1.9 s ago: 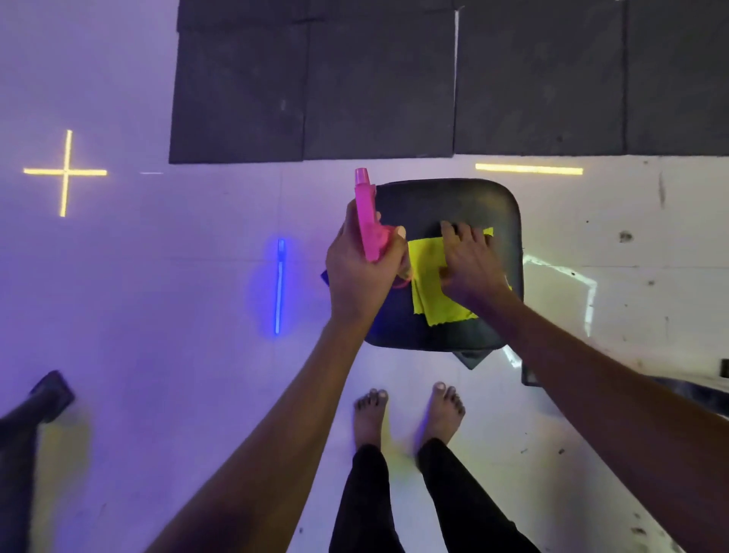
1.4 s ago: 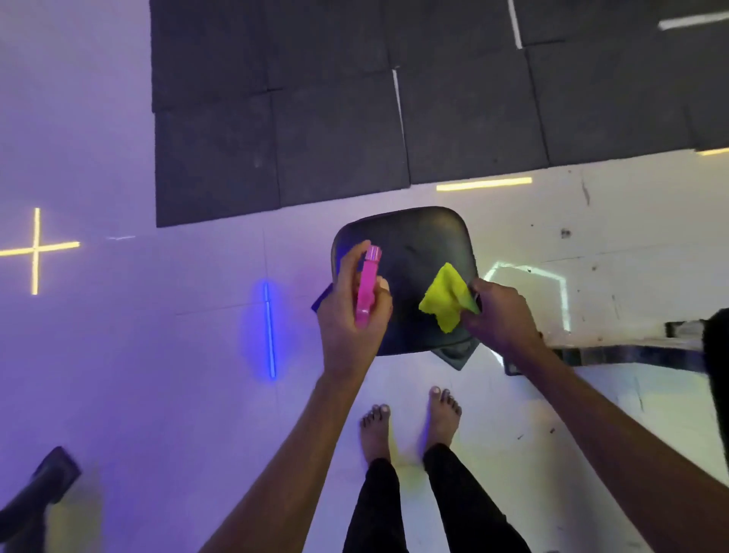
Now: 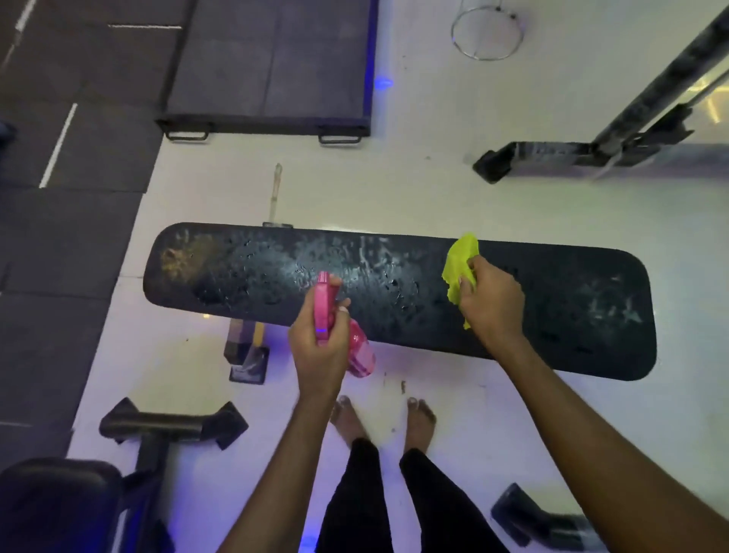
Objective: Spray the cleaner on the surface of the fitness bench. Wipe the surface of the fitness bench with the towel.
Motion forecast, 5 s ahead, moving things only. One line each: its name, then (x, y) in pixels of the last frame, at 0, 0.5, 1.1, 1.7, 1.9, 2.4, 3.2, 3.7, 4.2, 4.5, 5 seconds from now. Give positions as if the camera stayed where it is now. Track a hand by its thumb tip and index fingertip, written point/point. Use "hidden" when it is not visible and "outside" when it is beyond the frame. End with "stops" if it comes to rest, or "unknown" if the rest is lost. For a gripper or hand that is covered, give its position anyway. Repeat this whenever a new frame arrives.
pink spray bottle: (347, 336) (301, 317) (247, 361) (260, 372) (277, 369) (328, 369) (423, 250) (440, 271) stops
yellow-green towel: (460, 269) (402, 281) (392, 284) (392, 284) (392, 284) (403, 284) (494, 295) (469, 319) (338, 312) (258, 296) (167, 277)
left hand: (341, 306)/(340, 282) (301, 295)/(306, 273) (223, 307)/(229, 306) (249, 312)/(250, 332) (270, 308)/(271, 324) (337, 306)/(326, 327) (456, 221)/(450, 214) (448, 276)/(418, 217) (326, 314)/(320, 311) (248, 295)/(250, 287) (153, 272)/(161, 266)
right hand: (466, 280)/(471, 274) (382, 321)/(398, 294) (280, 287)/(297, 253) (286, 288)/(299, 253) (304, 293)/(317, 259) (397, 309)/(399, 295) (504, 305)/(507, 303) (477, 335)/(478, 331) (360, 322)/(354, 315) (295, 304)/(282, 299) (208, 264)/(199, 263)

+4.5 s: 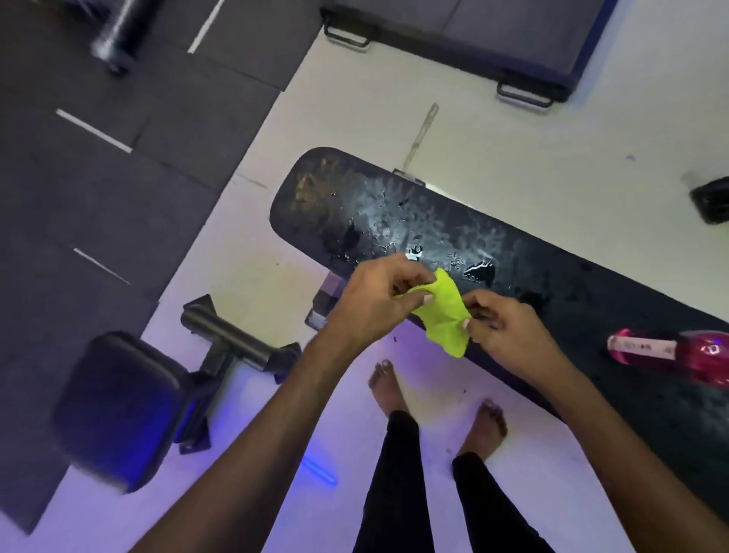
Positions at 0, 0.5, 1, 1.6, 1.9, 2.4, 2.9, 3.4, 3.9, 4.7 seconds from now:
yellow-green towel: (444, 311) (332, 234) (285, 153) (321, 185) (319, 187) (299, 188) (299, 186) (303, 189) (305, 215) (303, 216)
left hand: (423, 299)/(429, 287) (318, 221)/(327, 215) (267, 182)/(268, 173) (352, 195)/(350, 167) (357, 190)/(350, 164) (324, 181)/(312, 156) (325, 171)/(309, 151) (335, 202)/(322, 178) (331, 209)/(310, 188) (319, 204)/(299, 183)
right hand: (468, 327)/(456, 316) (370, 225)/(360, 220) (347, 137)/(344, 136) (378, 229)/(395, 190) stops

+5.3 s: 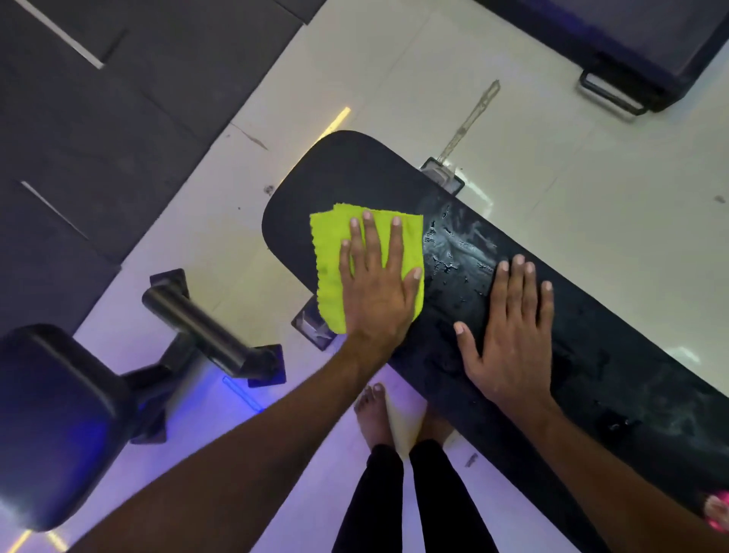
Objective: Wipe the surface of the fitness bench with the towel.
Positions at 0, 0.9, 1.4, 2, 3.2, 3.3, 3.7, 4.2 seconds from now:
yellow-green towel: (367, 267) (403, 264) (416, 272) (442, 287) (458, 371) (480, 361) (451, 360) (476, 363)
left hand: (411, 263)/(389, 219) (458, 256)/(447, 207) (479, 268)/(472, 215) (505, 273)/(511, 221) (502, 357)/(489, 309) (526, 369)/(531, 316) (498, 357)/(479, 308) (523, 370)/(531, 318)
right hand: (465, 316)/(513, 266) (465, 316)/(514, 267) (466, 319)/(516, 270) (514, 375)/(570, 330) (531, 406)/(599, 372) (529, 407)/(598, 373) (528, 413)/(598, 382) (530, 416)/(595, 383)

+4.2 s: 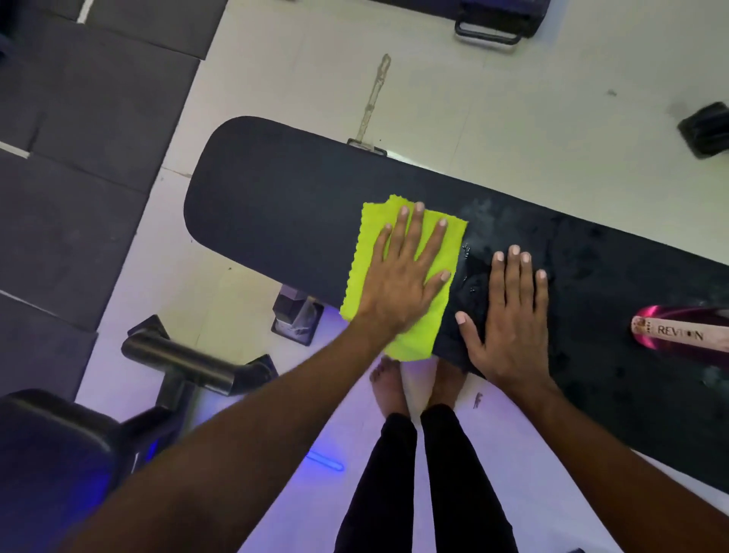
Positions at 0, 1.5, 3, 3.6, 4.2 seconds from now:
yellow-green towel: (404, 277) (453, 267) (483, 287) (498, 345) (541, 344)
left hand: (443, 267)/(435, 221) (513, 243)/(509, 195) (537, 263)/(526, 216) (551, 351)/(528, 307) (603, 361)/(599, 308)
right hand: (465, 306)/(506, 256) (520, 357)/(568, 307) (583, 404)/(651, 373) (624, 421)/(690, 393) (625, 421)/(679, 390)

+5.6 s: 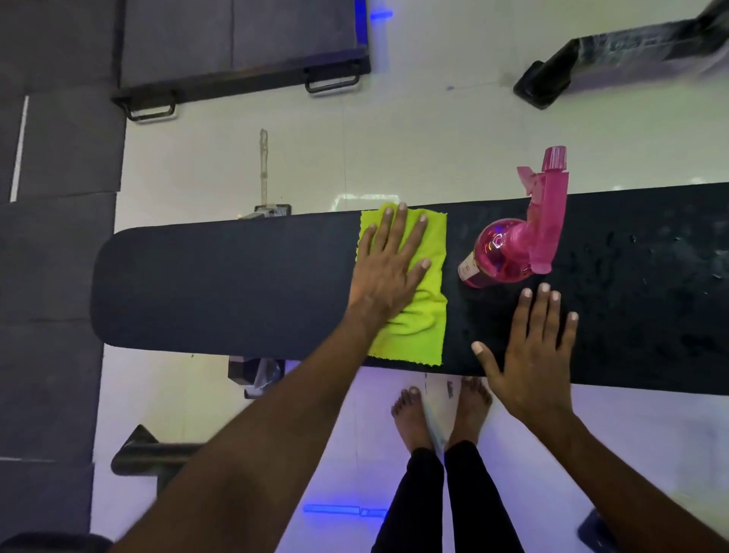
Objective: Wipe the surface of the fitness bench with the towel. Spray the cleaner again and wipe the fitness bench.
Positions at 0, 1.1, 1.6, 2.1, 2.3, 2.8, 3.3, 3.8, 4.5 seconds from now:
pink spray bottle: (509, 249) (509, 249) (522, 229) (668, 283) (695, 322) (666, 359) (593, 375) (486, 401) (352, 330)
yellow-green towel: (402, 285) (413, 300) stops
left hand: (425, 259)/(417, 218) (423, 269)/(414, 234) (572, 216)/(536, 147) outside outside outside (708, 325)/(665, 343) (568, 351)/(537, 372) (360, 264)/(360, 280)
right hand: (481, 338)/(533, 295) (502, 343)/(537, 297) (595, 354)/(633, 310) outside outside outside (694, 385)/outside (604, 369)/(640, 320) (484, 345)/(501, 319)

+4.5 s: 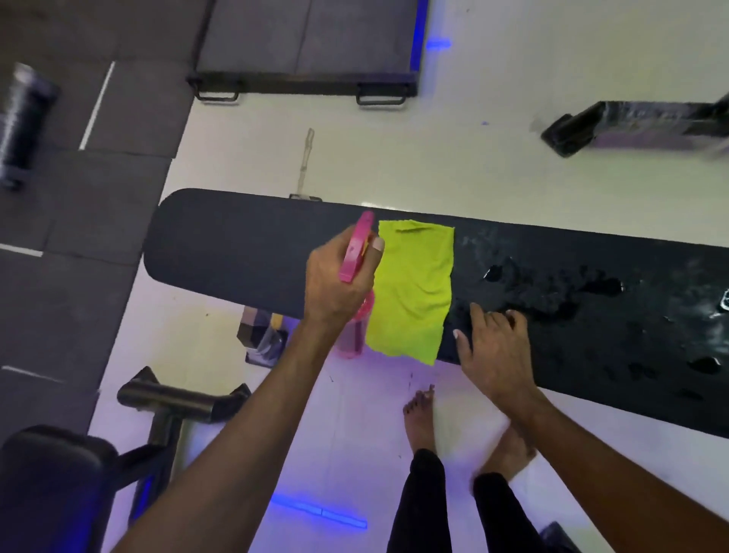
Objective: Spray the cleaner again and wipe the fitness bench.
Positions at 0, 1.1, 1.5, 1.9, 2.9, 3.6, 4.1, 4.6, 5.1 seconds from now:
pink spray bottle: (358, 296) (308, 264) stops
yellow-green towel: (412, 290) (414, 292) (455, 321) (607, 358) (728, 339) outside outside outside outside
left hand: (376, 237)/(373, 251) (342, 309)/(316, 302) (461, 302)/(488, 282) (590, 309)/(593, 300) (622, 289)/(625, 247) stops
right hand: (461, 333)/(480, 318) (439, 321)/(444, 321) (493, 340)/(497, 340) (679, 392)/(679, 386) (676, 315)/(708, 283) (714, 307)/outside (721, 328)/outside outside (724, 355)/outside

